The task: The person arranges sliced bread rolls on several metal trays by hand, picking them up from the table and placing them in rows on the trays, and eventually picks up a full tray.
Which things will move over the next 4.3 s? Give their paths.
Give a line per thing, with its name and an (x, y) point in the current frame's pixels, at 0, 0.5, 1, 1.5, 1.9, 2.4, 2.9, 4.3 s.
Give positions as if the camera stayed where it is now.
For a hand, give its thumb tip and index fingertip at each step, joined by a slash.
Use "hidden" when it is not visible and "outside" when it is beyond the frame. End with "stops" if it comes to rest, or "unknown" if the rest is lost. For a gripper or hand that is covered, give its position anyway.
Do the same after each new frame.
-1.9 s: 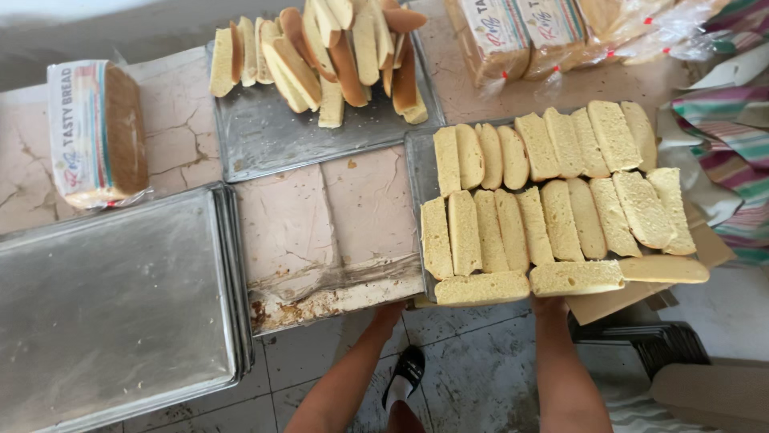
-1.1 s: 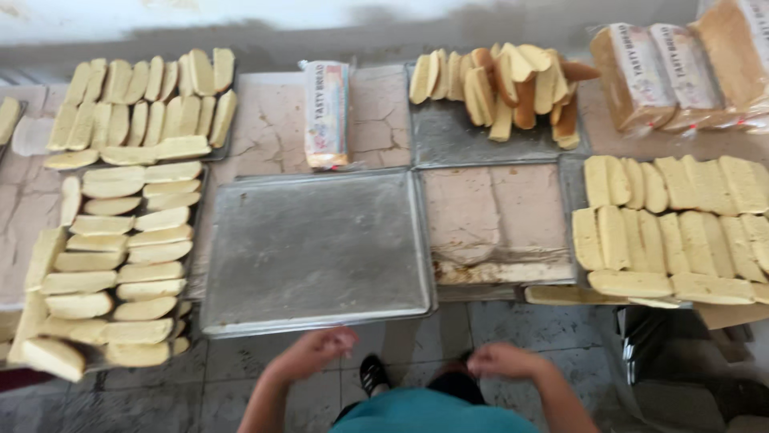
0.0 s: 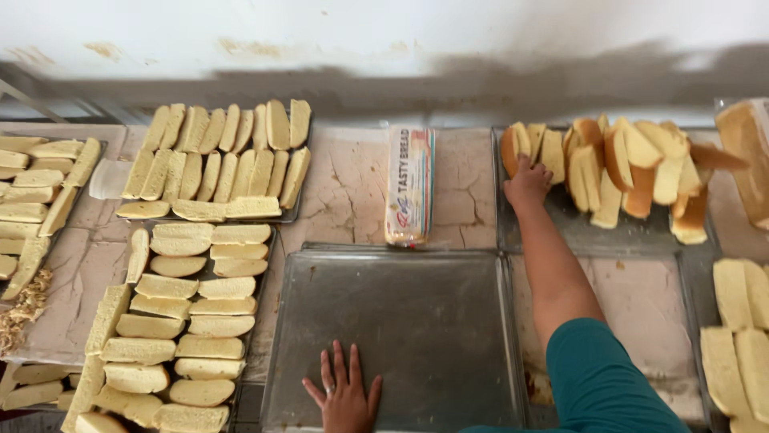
bread roll slice: (514, 147) (498, 215) (373, 349) (364, 355) (337, 303) (318, 291) (313, 285) (308, 285)
bread roll slice: hidden hidden (605, 183) (579, 188) (392, 291) (353, 287) (362, 284) (338, 286)
bread roll slice: hidden hidden (619, 182) (591, 188) (386, 296) (341, 286) (368, 290) (355, 290)
left hand: (379, 377)/(352, 345) (387, 358)/(379, 327) (374, 332)/(374, 320) (364, 344)/(359, 334) (339, 294)/(328, 282) (323, 280)/(311, 262) (350, 309)/(341, 273) (342, 311)/(344, 277)
right hand: (506, 183)/(520, 159) (491, 256)/(502, 262) (585, 203)/(647, 191) (561, 211)/(598, 205) (386, 315)/(403, 305) (362, 286)/(371, 290) (396, 285)/(397, 279) (383, 294)/(392, 281)

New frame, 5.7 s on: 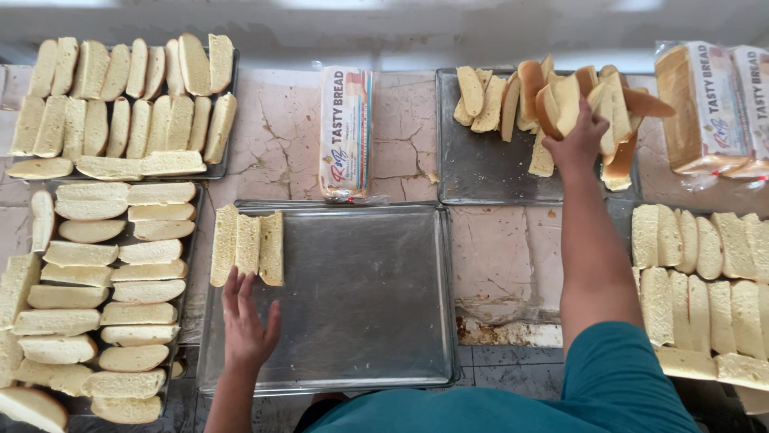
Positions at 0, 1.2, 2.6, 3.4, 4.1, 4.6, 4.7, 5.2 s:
bread roll slice: (550, 112) (315, 279) (283, 244) (272, 249) stops
bread roll slice: (567, 105) (371, 281) (303, 239) (294, 244) stops
bread roll slice: (585, 94) (398, 282) (387, 269) (332, 232) (319, 243) stops
bread roll slice: hidden hidden hidden hidden (490, 95) (483, 98) (483, 96) (438, 158)
left hand: (274, 302)/(250, 272) (350, 321)/(353, 290) (338, 276)/(338, 244) (328, 270)/(333, 246) (322, 301)/(314, 271) (324, 301)/(318, 273) (311, 313)/(304, 285) (312, 310)/(304, 282)
right hand: (544, 139)/(588, 98) (386, 300)/(406, 279) (392, 283)/(422, 258) (345, 256)/(347, 239) (472, 134)/(485, 105) (476, 132)/(482, 110) (481, 122)/(486, 107) (453, 187)/(458, 178)

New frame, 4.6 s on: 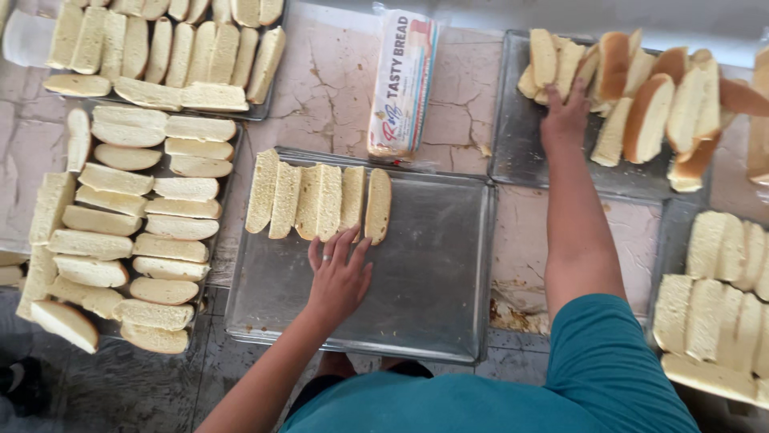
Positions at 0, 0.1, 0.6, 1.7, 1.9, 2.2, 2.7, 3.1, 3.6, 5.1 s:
bread roll slice: (568, 69) (568, 66) (509, 133) (395, 211) (383, 205) stops
bread roll slice: hidden hidden (511, 162) (418, 216) (408, 205) stops
bread roll slice: (543, 58) (543, 58) (543, 58) (543, 58) (543, 58) (543, 58) (532, 62) (449, 207) (437, 219) (425, 198)
bread roll slice: hidden hidden hidden hidden hidden (548, 59) (542, 68) (466, 209) (464, 220) (451, 206)
bread roll slice: hidden hidden (565, 96) (565, 96) (565, 96) (565, 96) (565, 96) (565, 96) (565, 96) (497, 186)
left hand: (366, 269)/(365, 240) (352, 279)/(349, 251) (353, 275)/(349, 247) (393, 250)/(399, 219) (390, 266)/(393, 230) (363, 274)/(357, 245) (343, 277)/(335, 255) (381, 271)/(382, 242) (449, 246)/(461, 220) (460, 248)/(455, 211)
right hand: (549, 107)/(564, 82) (558, 97)/(568, 79) (519, 168)/(526, 159) (415, 246)/(418, 222) (484, 191)/(489, 175) (519, 94)/(541, 65) (521, 93)/(530, 72) (456, 236)/(458, 207) (458, 245)/(476, 223) (497, 214)/(501, 202)

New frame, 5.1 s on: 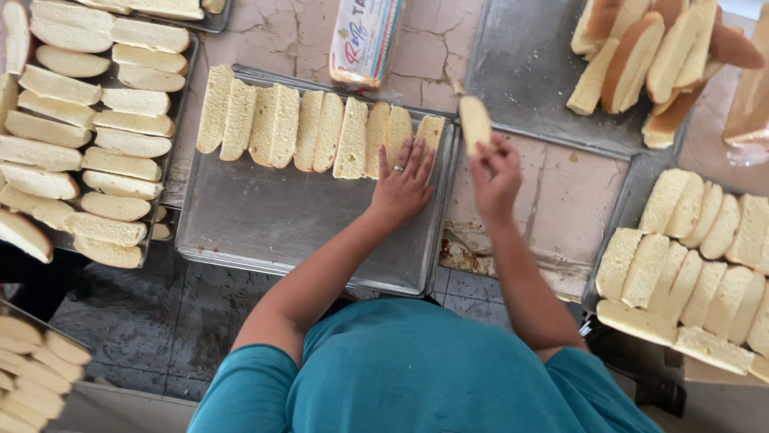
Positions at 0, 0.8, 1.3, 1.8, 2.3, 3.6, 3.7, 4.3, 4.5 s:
bread roll slice: (428, 144) (406, 142) stops
bread roll slice: (476, 126) (354, 200) (268, 217) (208, 179) (152, 169) stops
bread roll slice: (633, 63) (647, 61) (606, 58) (250, 192) (193, 187) (189, 189) (189, 187) (195, 184) (177, 180)
bread roll slice: hidden hidden (622, 58) (281, 178) (278, 187) (246, 198) (247, 198) (222, 192) (208, 182)
left hand: (431, 188)/(431, 150) (356, 200)/(353, 187) (273, 221)/(265, 205) (220, 181)/(210, 171) (230, 223)/(223, 178) (210, 202)/(204, 167) (215, 206)/(210, 169) (209, 207)/(212, 171) (202, 195)/(193, 163)
right hand: (473, 156)/(478, 144) (619, 88)/(659, 89) (569, 84)/(585, 85) (281, 201)/(291, 196) (277, 210)/(290, 193) (230, 224)/(242, 195) (243, 220)/(260, 193) (235, 211)/(252, 183) (364, 176)/(377, 161)

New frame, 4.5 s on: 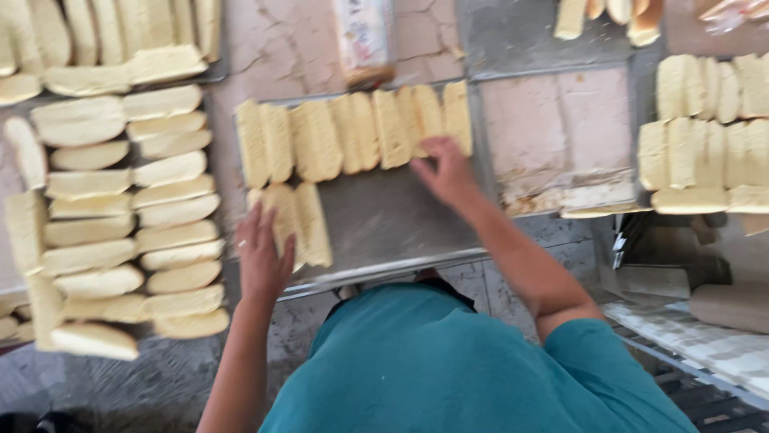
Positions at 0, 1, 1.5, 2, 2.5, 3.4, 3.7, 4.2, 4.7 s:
bread roll slice: hidden outside (431, 120) (344, 207) (334, 198) (310, 219) stops
bread roll slice: hidden outside (446, 110) (369, 214) (354, 205) (335, 212) stops
bread roll slice: hidden hidden hidden hidden hidden outside outside outside (423, 193)
bread roll slice: hidden hidden hidden hidden hidden hidden hidden (599, 27) (430, 221)
bread roll slice: hidden hidden hidden hidden hidden outside outside outside (439, 233)
left hand: (291, 236)/(272, 209) (329, 229)/(311, 217) (393, 198)/(366, 174) (350, 226)/(333, 189) (348, 215)/(317, 187) (336, 221)/(306, 205) (340, 230)/(312, 216) (358, 211)/(337, 193) (415, 197)/(399, 182)
right hand: (420, 161)/(425, 144) outside (457, 137)/(439, 111) (373, 237)/(375, 201) (356, 234)/(357, 203) (579, 14)/outside (573, 17)/outside (594, 42)/(610, 15) (453, 243)/(448, 213)

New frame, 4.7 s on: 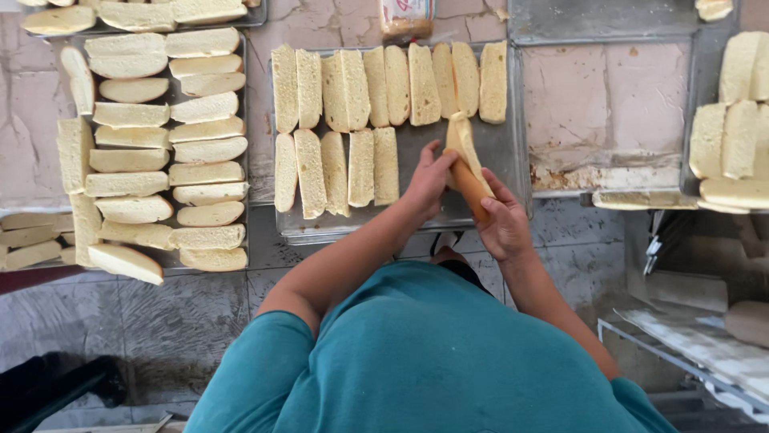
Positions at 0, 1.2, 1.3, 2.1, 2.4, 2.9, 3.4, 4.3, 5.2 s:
bread roll slice: (464, 147) (397, 158) (395, 160) (394, 153) stops
bread roll slice: (467, 174) (447, 161) (415, 169) (420, 156) (422, 161) (417, 151) stops
bread roll slice: (475, 190) (434, 156) (434, 156) (446, 149) (458, 154) (447, 159) (440, 146) stops
bread roll slice: hidden hidden hidden hidden hidden hidden hidden (533, 117) (457, 152)
bread roll slice: hidden hidden hidden hidden hidden hidden hidden (545, 103) (484, 154)
left hand: (455, 155)/(441, 142) (418, 191)/(411, 155) (414, 187)/(405, 151) (431, 188)/(423, 146) (430, 194)/(428, 151) (435, 196)/(427, 152) (429, 168)/(415, 150) (447, 184)/(436, 152) (466, 200)/(460, 152)
right hand: (488, 200)/(487, 171) (458, 191)/(461, 175) (429, 198)/(427, 179) (446, 166)/(465, 144) (467, 163)/(471, 153) (450, 165)/(458, 149) (627, 30)/(642, 15) (553, 127)/(559, 93) (493, 170)/(501, 149)

